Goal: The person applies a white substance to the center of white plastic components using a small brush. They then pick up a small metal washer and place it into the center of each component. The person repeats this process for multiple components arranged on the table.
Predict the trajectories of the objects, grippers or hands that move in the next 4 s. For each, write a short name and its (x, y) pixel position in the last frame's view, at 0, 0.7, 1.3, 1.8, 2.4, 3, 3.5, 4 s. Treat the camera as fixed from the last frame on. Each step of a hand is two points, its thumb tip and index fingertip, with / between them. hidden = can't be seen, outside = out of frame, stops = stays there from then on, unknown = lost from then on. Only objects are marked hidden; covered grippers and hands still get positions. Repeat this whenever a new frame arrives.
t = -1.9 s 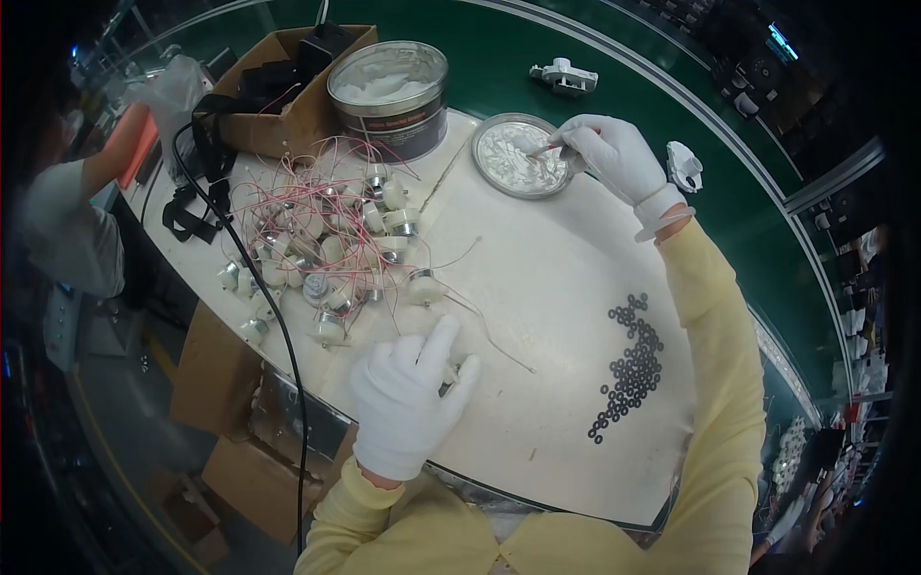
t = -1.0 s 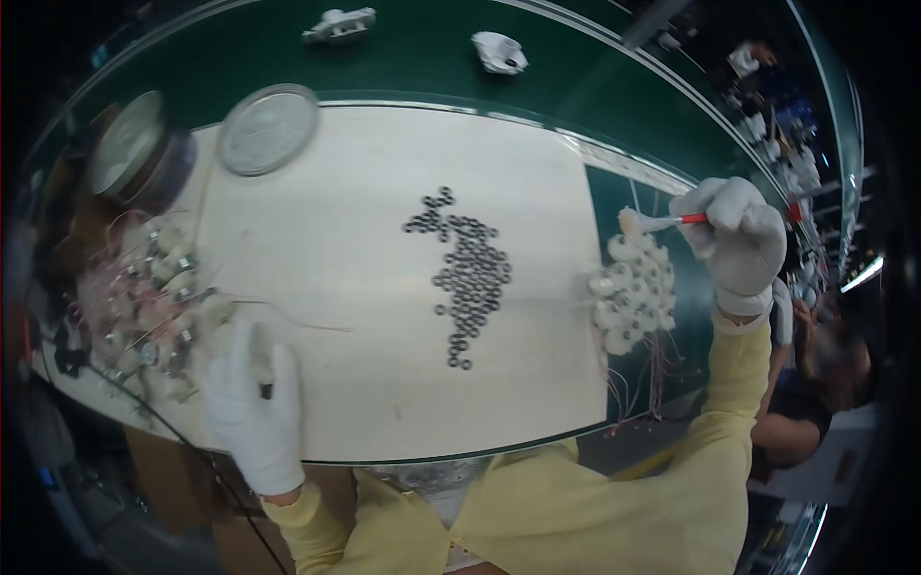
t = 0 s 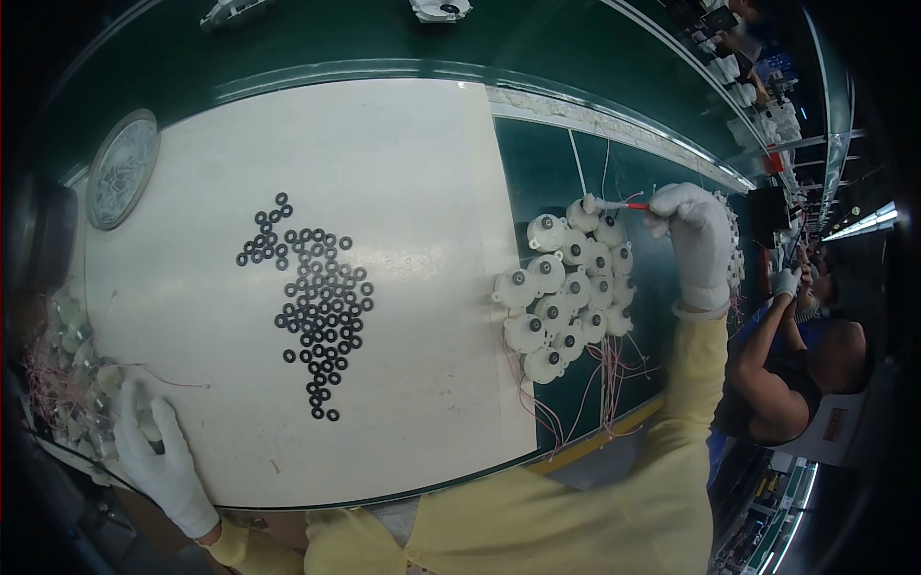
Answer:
small red-handled brush: (632, 206) (631, 209) (638, 206) (630, 212) (642, 212) (641, 209) (634, 213) (611, 221)
right hand: (687, 210)/(655, 208) (684, 207)/(655, 211) (693, 214)/(660, 209) (682, 217)/(652, 214) (694, 220)/(664, 215) (692, 213)/(662, 210) (684, 220)/(652, 213) (667, 228)/(633, 221)

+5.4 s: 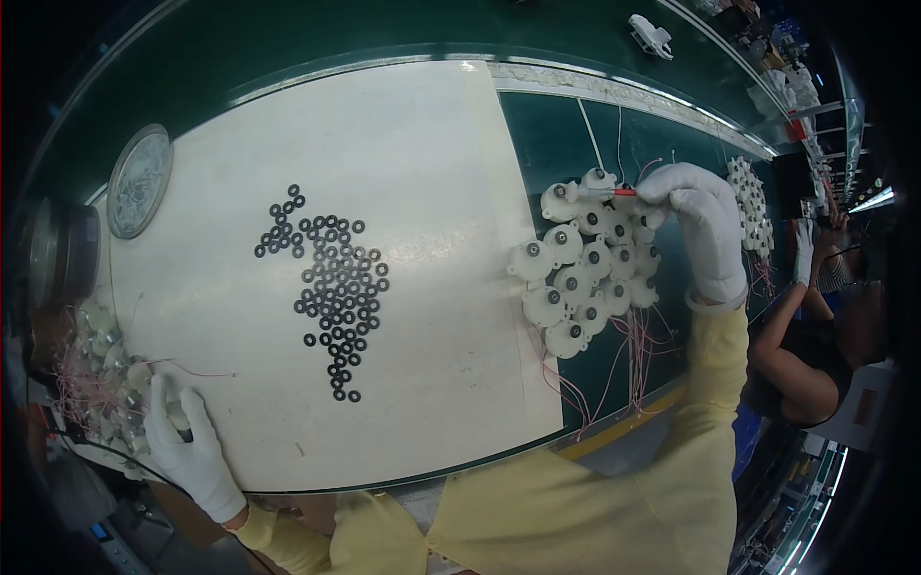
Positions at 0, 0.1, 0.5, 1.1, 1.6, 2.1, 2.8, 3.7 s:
small red-handled brush: (620, 193) (629, 194) (645, 220) (654, 223) (655, 225) (610, 196) (626, 245) (620, 229)
right hand: (675, 196)/(643, 193) (685, 202)/(653, 196) (697, 231)/(665, 224) (703, 239)/(675, 232) (705, 235)/(675, 233) (662, 206)/(630, 197) (706, 204)/(645, 222) (683, 194)/(637, 208)

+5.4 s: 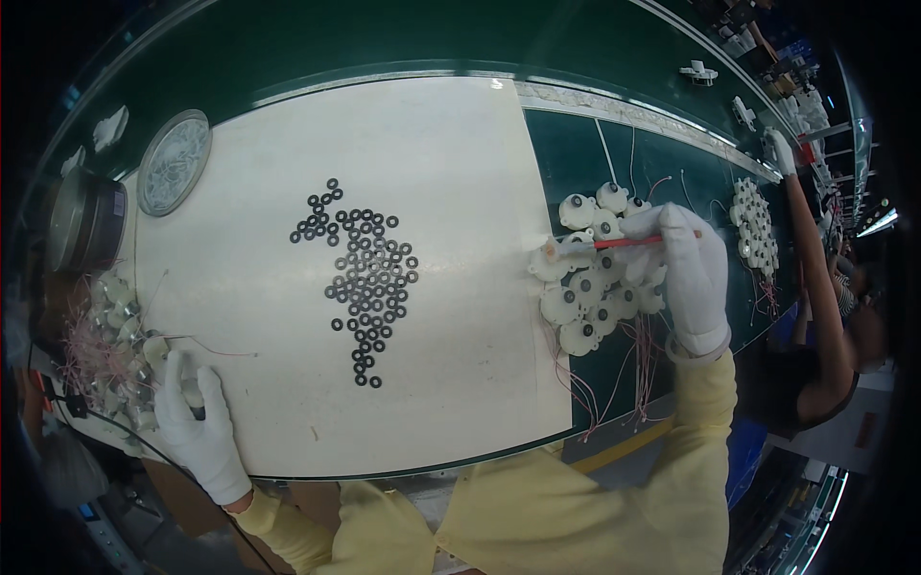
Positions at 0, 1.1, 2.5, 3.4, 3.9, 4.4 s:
small red-handled brush: (607, 244) (621, 285) (637, 279) (654, 269) (649, 259) (653, 261)
right hand: (665, 205)/(625, 229) (680, 242)/(640, 267) (692, 245)/(653, 262) (715, 248)/(673, 258) (703, 236)/(666, 243) (710, 236)/(669, 247)

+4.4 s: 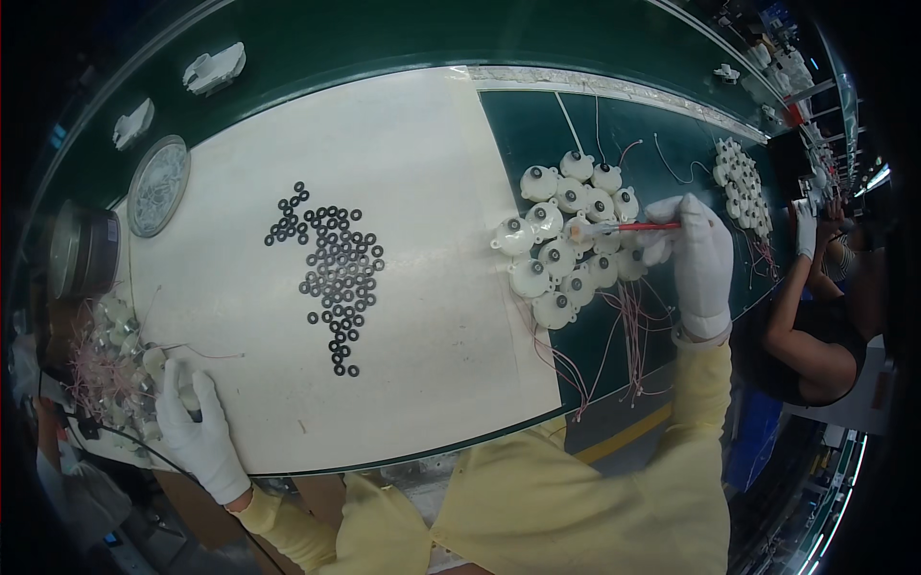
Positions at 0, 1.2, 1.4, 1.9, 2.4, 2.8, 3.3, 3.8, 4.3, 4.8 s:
small red-handled brush: (630, 227) (630, 274) (639, 273) (613, 292) (622, 288) (627, 279) (627, 293) (648, 283) (652, 266) (649, 275)
right hand: (687, 194)/(647, 212) (681, 237)/(649, 259) (692, 238)/(657, 256) (667, 254)/(632, 272) (675, 252)/(641, 270) (685, 244)/(650, 264) (688, 260)/(647, 276) (710, 260)/(669, 269) (705, 257)/(668, 252) (693, 292)/(666, 272)

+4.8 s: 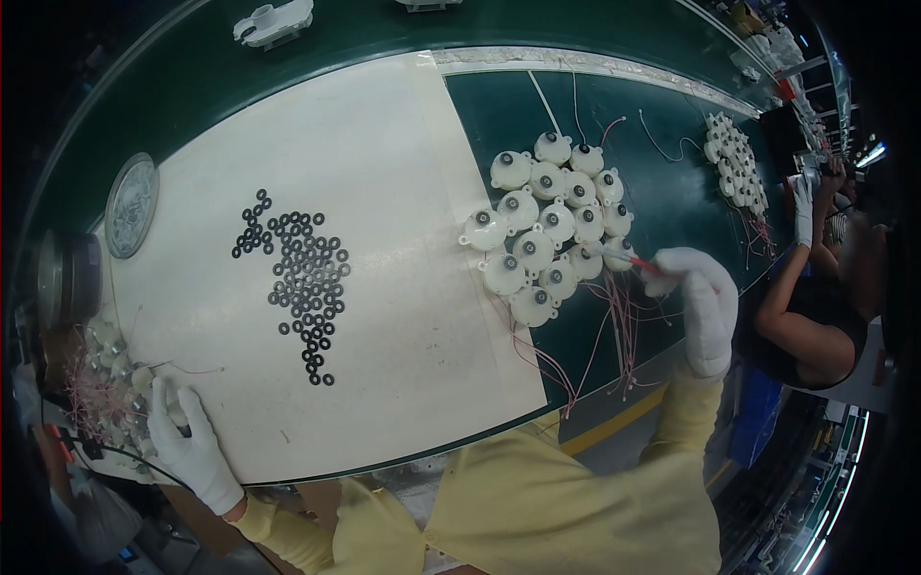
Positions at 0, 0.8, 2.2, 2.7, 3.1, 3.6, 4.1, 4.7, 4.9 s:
small red-handled brush: (638, 262) (636, 273) (638, 238) (636, 241) (636, 236) (632, 212) (632, 215) (635, 172) (626, 160)
right hand: (686, 279)/(657, 258) (678, 302)/(655, 279) (680, 256)/(657, 236) (679, 257)/(654, 241) (681, 253)/(654, 237) (682, 229)/(651, 214) (681, 226)/(650, 216) (683, 192)/(653, 172) (674, 172)/(642, 156)

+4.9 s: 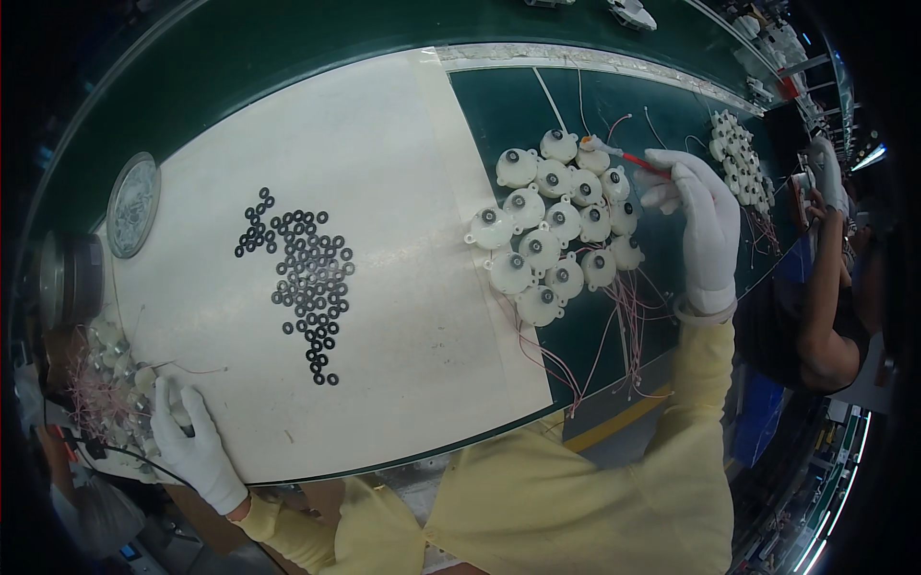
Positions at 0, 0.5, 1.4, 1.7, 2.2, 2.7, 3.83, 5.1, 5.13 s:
small red-handled brush: (632, 158) (635, 166) (654, 206) (660, 211) (660, 215) (667, 216) (657, 240) (668, 262) (668, 261)
right hand: (680, 170)/(648, 154) (684, 177)/(654, 166) (686, 246)/(668, 225) (694, 249)/(676, 236) (695, 254)/(676, 239) (702, 257)/(682, 242) (691, 282)/(673, 265) (699, 285)/(682, 261) (702, 283)/(684, 259)

